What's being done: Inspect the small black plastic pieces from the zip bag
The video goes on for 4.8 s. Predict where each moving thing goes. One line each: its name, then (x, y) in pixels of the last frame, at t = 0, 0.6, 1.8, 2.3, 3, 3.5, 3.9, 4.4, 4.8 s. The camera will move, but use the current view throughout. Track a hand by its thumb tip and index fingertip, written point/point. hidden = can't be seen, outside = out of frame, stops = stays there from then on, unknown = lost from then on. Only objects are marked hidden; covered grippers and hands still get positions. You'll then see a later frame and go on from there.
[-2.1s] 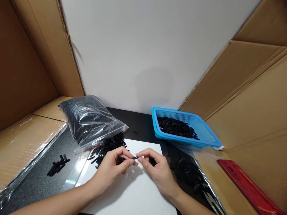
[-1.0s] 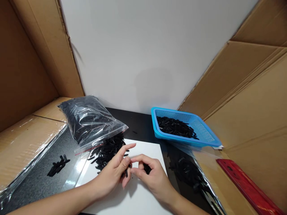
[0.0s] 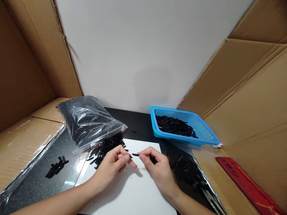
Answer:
small black plastic piece: (130, 157) (132, 157) (153, 156) hidden hidden hidden hidden hidden hidden
small black plastic piece: hidden hidden hidden (126, 168) (134, 158) (133, 160) (134, 161) hidden hidden
small black plastic piece: hidden hidden hidden hidden hidden hidden (122, 155) (127, 162) (129, 166)
left hand: (133, 152)/(128, 158) (132, 153)/(133, 157) (126, 168)/(131, 145) (131, 159)/(132, 144) (124, 160)/(124, 160) (118, 158)/(129, 161) (124, 151)/(129, 158) (133, 155)/(133, 161) (133, 156)/(132, 157)
right hand: (139, 154)/(138, 158) (147, 148)/(149, 160) (159, 156)/(154, 159) (127, 175)/(127, 167) (139, 159)/(137, 161) (140, 161)/(137, 163) (143, 160)/(141, 166) (141, 162)/(131, 157) (133, 164)/(128, 163)

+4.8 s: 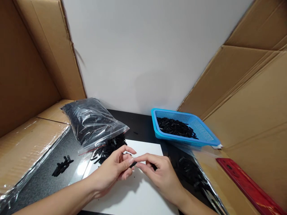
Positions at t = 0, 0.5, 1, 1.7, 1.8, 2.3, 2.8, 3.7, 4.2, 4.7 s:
small black plastic piece: (133, 164) (136, 161) (139, 157) hidden hidden hidden hidden hidden hidden hidden
small black plastic piece: hidden (133, 156) (135, 155) (135, 157) (136, 157) (139, 154) (141, 152) hidden hidden hidden
left hand: (137, 154)/(136, 155) (135, 155)/(134, 153) (136, 154)/(135, 154) (136, 156)/(133, 154) (136, 156)/(133, 153) (129, 157)/(130, 160) (127, 151)/(128, 158) (133, 149)/(134, 148) (135, 154)/(134, 151) (135, 154)/(135, 150)
right hand: (137, 162)/(132, 161) (140, 160)/(137, 162) (142, 154)/(145, 164) (140, 156)/(137, 155) (140, 157)/(136, 157) (144, 153)/(140, 153) (144, 149)/(144, 154) (140, 156)/(136, 155) (136, 162)/(133, 160) (138, 162)/(132, 157)

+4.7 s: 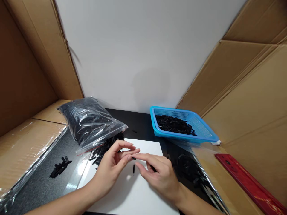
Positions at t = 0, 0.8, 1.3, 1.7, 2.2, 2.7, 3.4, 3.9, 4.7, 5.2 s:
small black plastic piece: (134, 169) (135, 168) (133, 152) (134, 152) (133, 151) (132, 151) (134, 154) (135, 159) (143, 153) (139, 156)
small black plastic piece: (134, 158) (137, 159) (139, 153) (141, 151) (143, 151) (143, 153) hidden hidden hidden hidden
left hand: (133, 153)/(133, 149) (133, 165)/(137, 170) (133, 154)/(133, 152) (133, 152)/(130, 153) (132, 150)/(129, 154) (133, 151)/(127, 155) (133, 151)/(126, 159) (135, 154)/(131, 163) (128, 155)/(127, 159) (131, 152)/(130, 159)
right hand: (137, 162)/(130, 157) (142, 160)/(138, 158) (144, 153)/(142, 159) (145, 148)/(149, 159) (146, 147)/(153, 158) (146, 147)/(152, 159) (164, 156)/(167, 161) (139, 159)/(137, 160) (145, 146)/(151, 157) (141, 149)/(147, 160)

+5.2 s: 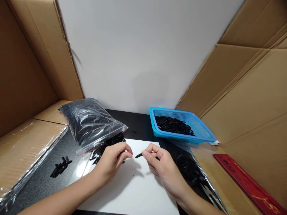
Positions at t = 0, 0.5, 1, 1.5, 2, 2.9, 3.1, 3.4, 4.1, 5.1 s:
small black plastic piece: hidden hidden (138, 162) (138, 162) (137, 160) (136, 156) (137, 155) (138, 157) (138, 156) hidden
small black plastic piece: hidden hidden hidden hidden hidden hidden hidden hidden (122, 153) (133, 157)
handful of black plastic pieces: hidden (125, 163) (124, 164) (123, 165) (122, 167) (123, 170) (123, 168) (123, 169) (123, 167) (118, 156)
left hand: (131, 151)/(130, 159) (137, 158)/(137, 170) (133, 162)/(134, 168) (132, 161)/(133, 168) (130, 147)/(127, 170) (135, 154)/(139, 161) (135, 155)/(138, 157) (137, 154)/(134, 161) (132, 148)/(128, 156) (136, 157)/(128, 158)
right hand: (141, 149)/(147, 159) (139, 152)/(143, 161) (146, 146)/(141, 152) (146, 148)/(139, 157) (171, 154)/(172, 160) (139, 154)/(135, 156) (141, 153)/(136, 155) (141, 156)/(137, 155) (141, 157)/(138, 155) (144, 150)/(143, 156)

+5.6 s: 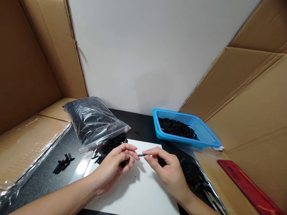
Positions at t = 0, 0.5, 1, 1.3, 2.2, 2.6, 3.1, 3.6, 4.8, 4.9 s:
small black plastic piece: hidden hidden (136, 159) (138, 157) (142, 155) hidden hidden hidden hidden hidden
small black plastic piece: hidden hidden hidden hidden hidden (141, 157) (135, 159) (139, 156) hidden hidden
handful of black plastic pieces: (162, 162) (164, 160) (156, 163) (159, 162) (160, 160) (156, 162) (158, 157) (159, 162) (160, 168) (159, 161)
handful of black plastic pieces: (124, 163) (125, 161) (125, 160) (125, 158) hidden hidden hidden hidden (123, 157) (123, 157)
left hand: (135, 153)/(136, 152) (137, 150)/(137, 156) (140, 157)/(143, 146) (138, 156)/(142, 149) (140, 154)/(140, 163) (141, 155)/(135, 166) (139, 157)/(141, 147) (136, 152)/(137, 151) (140, 159)/(133, 159) (140, 159)/(133, 159)
right hand: (145, 155)/(141, 157) (150, 151)/(149, 157) (141, 158)/(137, 156) (143, 157)/(140, 159) (146, 152)/(151, 162) (142, 156)/(142, 157) (146, 149)/(144, 158) (142, 155)/(139, 157) (150, 147)/(152, 158) (143, 155)/(143, 158)

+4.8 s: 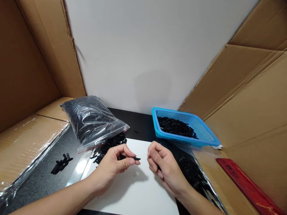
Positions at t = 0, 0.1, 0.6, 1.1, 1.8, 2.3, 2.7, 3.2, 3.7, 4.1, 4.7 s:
small black plastic piece: (137, 159) (136, 158) (140, 154) (145, 156) hidden hidden hidden hidden hidden hidden hidden
small black plastic piece: hidden hidden hidden hidden (137, 160) (142, 155) (144, 155) hidden hidden hidden hidden
small black plastic piece: hidden hidden hidden hidden hidden (129, 156) (133, 153) (138, 152) (139, 156) (141, 154) (147, 152)
handful of black plastic pieces: (159, 168) (157, 161) (159, 160) (159, 168) (155, 162) (160, 157) (159, 158) (162, 163) (158, 160) (158, 158) hidden
handful of black plastic pieces: (122, 157) (122, 157) (122, 161) (123, 165) hidden hidden hidden hidden hidden hidden hidden
left hand: (139, 159)/(132, 159) (139, 159)/(131, 159) (136, 154)/(135, 151) (134, 148)/(139, 153) (138, 156)/(138, 142) (138, 157)/(138, 147) (137, 153)/(142, 153) (138, 152)/(134, 161) (139, 156)/(136, 163) (132, 158)/(137, 156) (134, 152)/(137, 151)
right hand: (149, 146)/(150, 158) (141, 155)/(141, 157) (143, 153)/(141, 159) (147, 149)/(148, 158) (139, 159)/(137, 161) (145, 153)/(145, 155) (146, 151)/(147, 157) (154, 143)/(158, 156) (142, 155)/(140, 156) (143, 153)/(141, 155) (149, 149)/(151, 155)

